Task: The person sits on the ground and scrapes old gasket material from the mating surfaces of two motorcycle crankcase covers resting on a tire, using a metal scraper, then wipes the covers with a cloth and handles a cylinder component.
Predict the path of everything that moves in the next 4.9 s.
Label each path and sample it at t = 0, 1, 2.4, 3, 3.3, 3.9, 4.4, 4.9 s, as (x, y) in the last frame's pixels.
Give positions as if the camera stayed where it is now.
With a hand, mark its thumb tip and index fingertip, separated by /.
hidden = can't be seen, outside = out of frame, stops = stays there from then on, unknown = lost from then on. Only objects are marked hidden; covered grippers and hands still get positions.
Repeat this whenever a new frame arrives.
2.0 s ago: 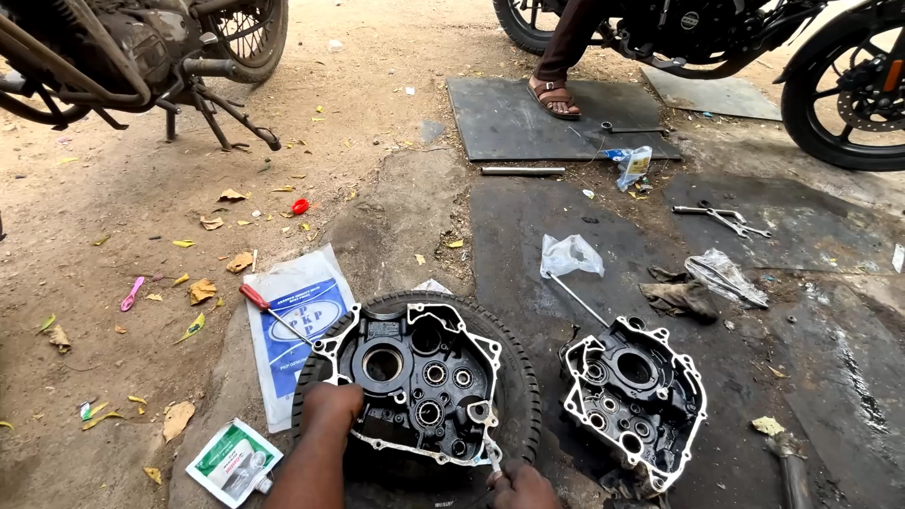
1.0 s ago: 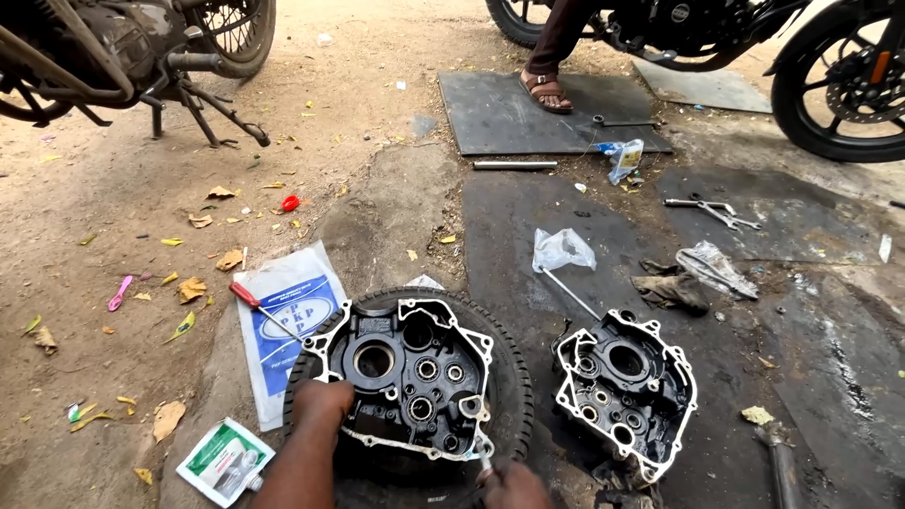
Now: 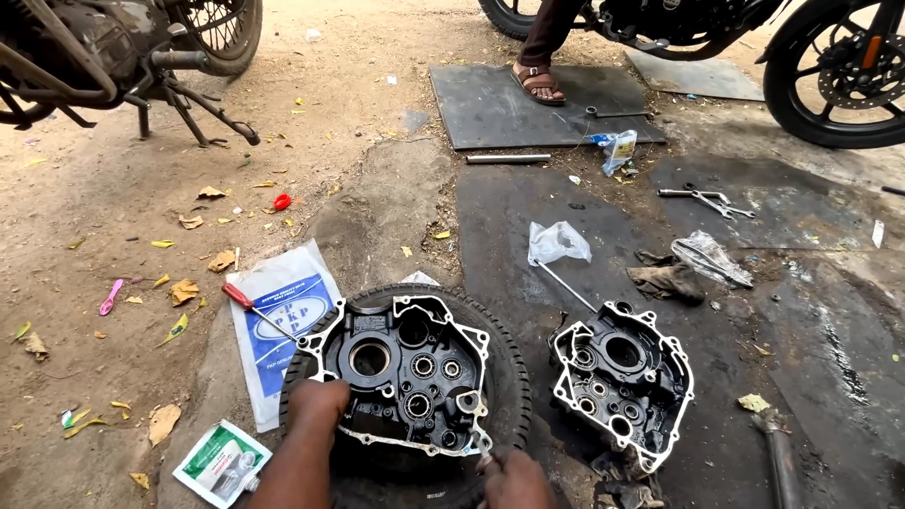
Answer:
left hand: (340, 394)/(326, 397) (338, 395)/(326, 398) (338, 395)/(323, 396) (337, 395)/(324, 399) (340, 392)/(325, 396) (336, 396)/(319, 401) (338, 393)/(326, 397) (353, 376)/(335, 380)

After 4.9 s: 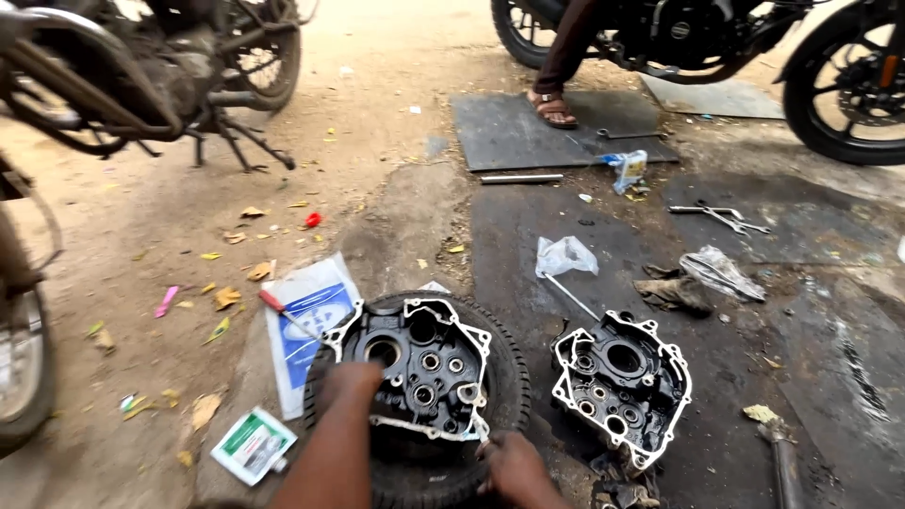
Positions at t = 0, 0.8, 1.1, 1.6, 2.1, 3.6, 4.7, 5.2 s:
flat metal scraper blade: (484, 433) (513, 416) (515, 411) (507, 390) (505, 381) (475, 438) (474, 444) (480, 448)
left hand: (369, 369)/(354, 374) (392, 354)/(338, 318) (364, 358)/(318, 326) (341, 337)/(325, 317) (337, 341)/(326, 325) (372, 394)/(316, 361) (365, 399)/(320, 367) (366, 401)/(320, 371)
right hand: (488, 448)/(480, 455) (514, 432)/(516, 429) (514, 429)/(509, 430) (508, 403)/(496, 408) (505, 400)/(497, 403) (479, 460)/(478, 433) (480, 460)/(476, 438) (476, 457)/(470, 434)

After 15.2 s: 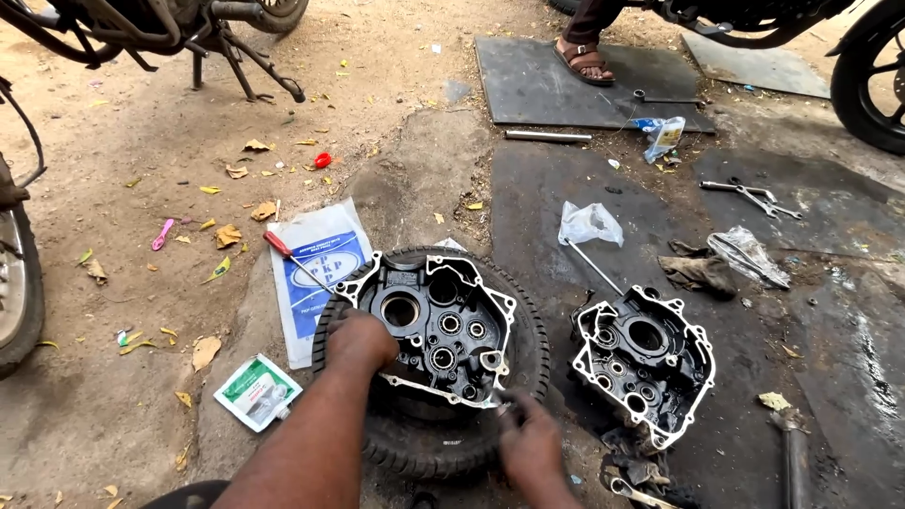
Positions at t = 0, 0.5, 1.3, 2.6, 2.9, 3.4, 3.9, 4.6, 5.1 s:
flat metal scraper blade: (501, 402) (505, 395) (504, 383) (506, 380) (507, 379) (507, 385) (503, 383) (641, 380) hidden
left hand: (384, 347)/(339, 318) (386, 344)/(338, 315) (385, 342)/(335, 308) (395, 344)/(336, 308) (393, 343)/(337, 307) (391, 340)/(336, 307) (394, 344)/(338, 309) (453, 278)/(416, 264) (540, 303)/(504, 253)
right hand: (494, 416)/(491, 401) (508, 398)/(500, 386) (508, 389)/(502, 380) (508, 385)/(511, 382) (509, 387)/(509, 379) (510, 383)/(505, 378) (505, 386)/(501, 384) (660, 380)/(649, 367) unknown

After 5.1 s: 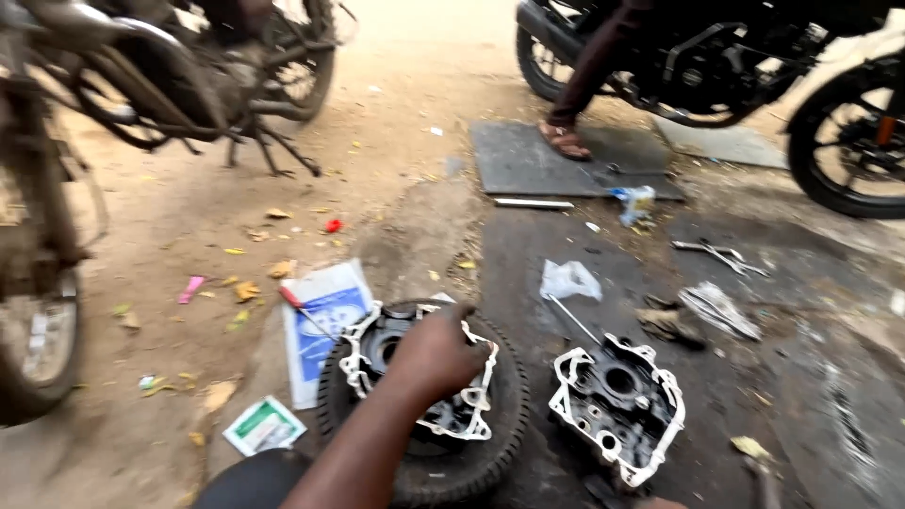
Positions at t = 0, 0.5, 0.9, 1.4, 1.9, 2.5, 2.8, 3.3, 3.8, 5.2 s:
flat metal scraper blade: hidden hidden hidden hidden hidden hidden hidden (547, 401) (599, 370) (492, 447)
dark greasy cloth rag: (611, 491) outside (589, 480) (543, 424) (523, 447) (519, 426) (526, 426) (532, 451) (522, 458) (391, 315)
left hand: (492, 347)/(466, 305) (477, 377)/(462, 349) (583, 413)/(553, 420) (511, 367)/(540, 389) (524, 392)/(523, 399) (525, 382)/(511, 372) (526, 411)/(495, 355) (550, 440)/(518, 350) (528, 450)/(512, 376) (379, 278)/(361, 272)

